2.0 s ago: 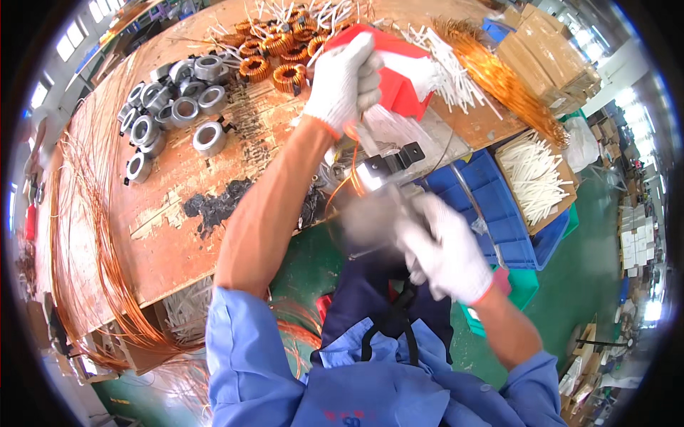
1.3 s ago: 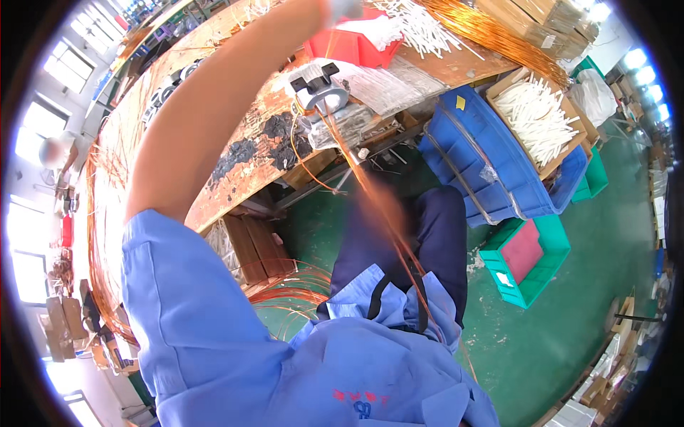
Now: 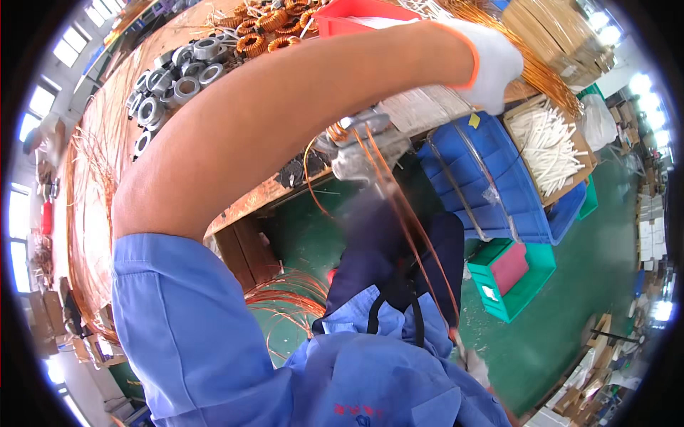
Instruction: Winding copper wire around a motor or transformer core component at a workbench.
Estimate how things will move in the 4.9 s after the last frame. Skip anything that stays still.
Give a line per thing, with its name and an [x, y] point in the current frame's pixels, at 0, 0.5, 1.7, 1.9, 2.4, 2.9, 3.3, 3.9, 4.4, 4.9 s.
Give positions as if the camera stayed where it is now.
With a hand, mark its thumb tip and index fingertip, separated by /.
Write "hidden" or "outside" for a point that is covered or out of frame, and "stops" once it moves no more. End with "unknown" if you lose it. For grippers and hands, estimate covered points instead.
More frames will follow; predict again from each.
metal hook tool with orange tip: [463, 354] hidden hidden hidden [429, 221] [410, 284] [379, 179] [488, 269] [516, 296] [395, 231]
length of copper wire: [390, 192] [397, 279] [358, 209] [384, 251] [328, 122] [462, 107] [318, 138] [327, 203] [342, 125] [319, 133]
left hand: [495, 80]/[473, 61] [377, 226]/[387, 203] [465, 18]/[437, 27] [406, 145]/[414, 112] [340, 6]/[346, 30] [368, 16]/[364, 39] [342, 15]/[343, 31] [464, 32]/[440, 13] [376, 12]/[368, 35] [391, 43]/[365, 50]
right hand: [460, 360]/[467, 361] [485, 390]/[485, 394] [457, 393]/[460, 393] [469, 399]/[470, 401] [440, 273]/[438, 282] [412, 314]/[396, 320] [368, 151]/[363, 167] [455, 393]/[457, 394] [505, 303]/[501, 305] [409, 262]/[421, 261]

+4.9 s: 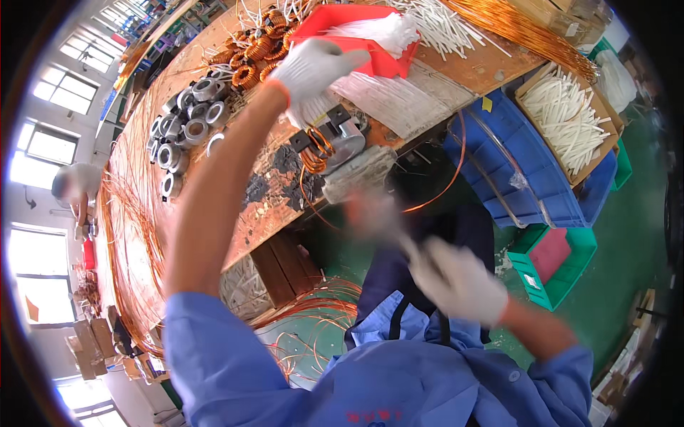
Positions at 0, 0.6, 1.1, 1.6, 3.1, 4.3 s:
metal hook tool with orange tip: [402, 241] [456, 284] [392, 218] hidden [465, 331] [427, 290]
length of copper wire: [316, 156] [306, 151] [317, 159] [382, 233] [360, 210] [352, 199]
left hand: [364, 50]/[343, 63] outside/[257, 5] [370, 70]/[344, 67] [386, 67]/[389, 34] [404, 81]/[377, 67] [389, 72]/[364, 93]
right hand: [416, 273]/[432, 269] [461, 306]/[460, 310] [410, 270]/[415, 260] [492, 392]/[495, 393] [469, 352]/[474, 348] [438, 320]/[442, 310]

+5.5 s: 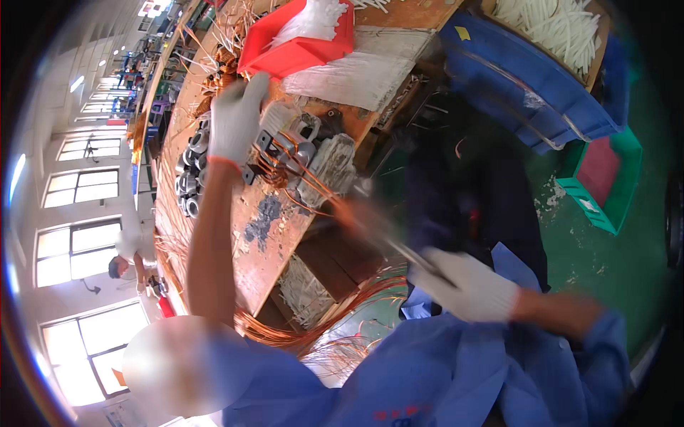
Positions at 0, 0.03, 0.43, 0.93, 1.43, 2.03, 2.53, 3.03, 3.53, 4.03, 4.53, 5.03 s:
metal hook tool with orange tip: [406, 253] [432, 267] [569, 316] [375, 176] [603, 134] [476, 278] [605, 250] [320, 204] [568, 286] [384, 216] [517, 263] [604, 178]
length of copper wire: [312, 181] [320, 186] [390, 204] [342, 189] [275, 167] [349, 198] [276, 161] [272, 169] [453, 232] [289, 163] [381, 185] [446, 162]
left hand: [266, 71]/[266, 93] [279, 64]/[270, 87] [312, 117]/[281, 93] [288, 138]/[268, 135] [363, 24]/[352, 42] [316, 63]/[286, 63] [433, 177]/[414, 172] [268, 99]/[272, 115] [398, 193]/[388, 141] [303, 56]/[303, 78] [328, 67]/[300, 62] [371, 129]/[329, 128]
right hand: [412, 275]/[422, 277] [445, 294]/[454, 288] [572, 325]/[574, 325] [391, 206]/[394, 201] [552, 174]/[541, 159] [500, 303]/[506, 295] [601, 256]/[601, 251] [331, 223]/[341, 253] [573, 301]/[575, 297] [425, 243]/[426, 264] [528, 282]/[532, 274] [580, 220]/[573, 213]

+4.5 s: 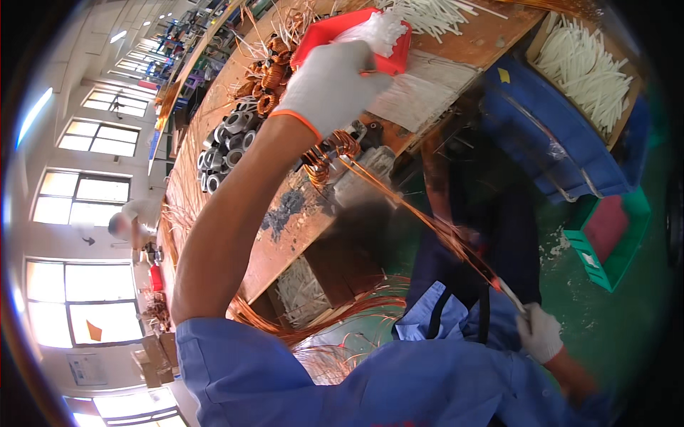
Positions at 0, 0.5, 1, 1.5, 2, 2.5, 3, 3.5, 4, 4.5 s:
metal hook tool with orange tip: [514, 300] [608, 230] [348, 226] [458, 179] [413, 182] [362, 251] [365, 268] [389, 216] [333, 205] [399, 103]
gray ring core with black bracket: [333, 156] hidden hidden hidden hidden [321, 127] [333, 154] [334, 153] [334, 156] [330, 159]
length of copper wire: [401, 203] [472, 191] [458, 140] [441, 123] [441, 120] [343, 137] [376, 284] [376, 288] [428, 228] [385, 197]
metal vise handle: hidden [395, 205] [395, 205] [395, 205] [398, 197] [386, 209] [373, 224] [357, 240] stops
left hand: [386, 83]/[359, 71] [411, 148]/[372, 138] [406, 132]/[398, 124] [398, 133]/[365, 135] [400, 135]/[362, 138] [326, 116]/[321, 106] [341, 152]/[319, 142] [340, 153]/[320, 140] [342, 163]/[322, 142] [260, 178]/[283, 145]
right hand: [521, 320]/[525, 313] [580, 266]/[574, 259] [354, 249]/[360, 243] [420, 179]/[420, 171] [414, 189]/[422, 182] [365, 262]/[366, 249] [380, 245]/[372, 237] [376, 234]/[372, 229] [366, 190]/[360, 176] [387, 123]/[393, 126]

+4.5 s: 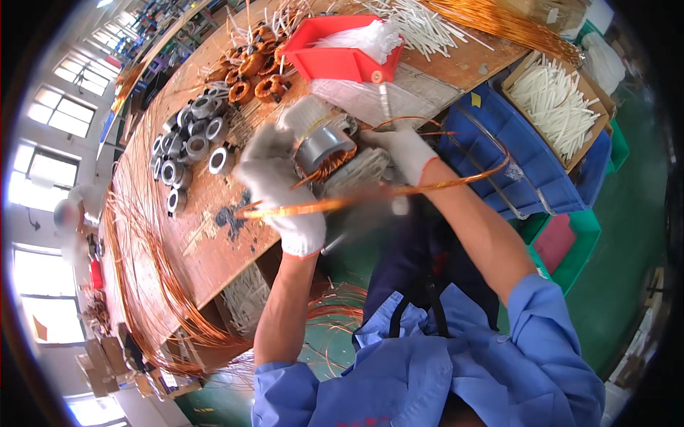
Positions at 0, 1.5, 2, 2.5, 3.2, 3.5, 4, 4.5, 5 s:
metal hook tool with orange tip: [386, 109] [521, 318] [430, 176] [473, 274] [364, 178] [479, 327] [396, 320] [439, 271] [379, 248]
length of copper wire: [374, 196] [416, 183] [347, 162] [408, 263] [355, 244] [410, 236] [264, 265] [387, 213] [200, 265]
left hand: [244, 161]/[270, 130] [273, 126]/[289, 115] [309, 158]/[312, 139] [387, 223]/[373, 205] [316, 37]/[324, 65] [274, 81]/[252, 104] [245, 52]/[297, 59] [215, 75]/[247, 88] [242, 26]/[298, 39]
right hand: [372, 126]/[375, 131] [520, 329]/[524, 320] [423, 202]/[423, 185] [435, 295]/[436, 289] [381, 200]/[374, 181] [498, 357]/[481, 332] [441, 344]/[416, 326] [464, 318]/[450, 289] [413, 291]/[393, 274]

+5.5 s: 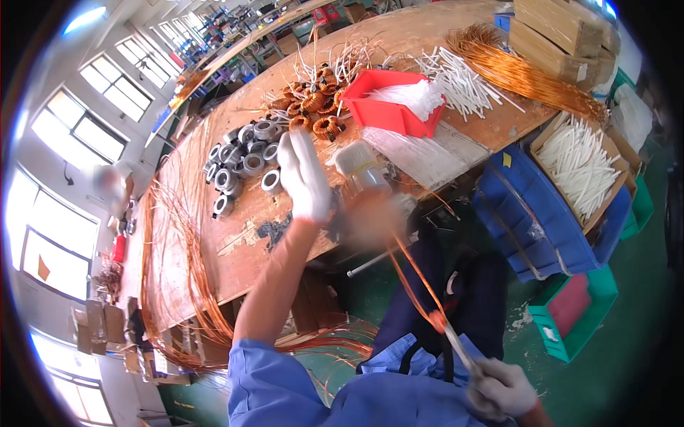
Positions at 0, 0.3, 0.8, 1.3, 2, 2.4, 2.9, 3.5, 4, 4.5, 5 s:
metal hook tool with orange tip: [460, 350] [461, 336] [430, 287] [440, 329] [379, 236] [500, 361] [392, 240] [382, 233] [450, 298] [409, 264] [411, 120]
length of copper wire: [417, 272] [517, 214] [406, 238] [399, 314] [465, 130] [462, 284] [357, 191] [340, 194] [484, 267] [382, 214] [413, 219]
left hand: [308, 123]/[308, 129] [417, 141]/[399, 145] [356, 134]/[332, 119] [370, 189]/[358, 164] [351, 97]/[357, 122] [411, 238]/[411, 210] [349, 116]/[348, 141] [360, 100]/[360, 122] [431, 216]/[443, 206] [366, 145]/[364, 147] [377, 200]/[385, 175]
right hand: [486, 389]/[473, 388] [487, 358]/[471, 352] [451, 321]/[433, 317] [471, 363]/[447, 354] [388, 256]/[364, 249] [524, 378]/[495, 371] [413, 263]/[390, 282] [389, 227]/[375, 257] [482, 323]/[452, 338] [436, 283]/[407, 298] [415, 131]/[426, 123]

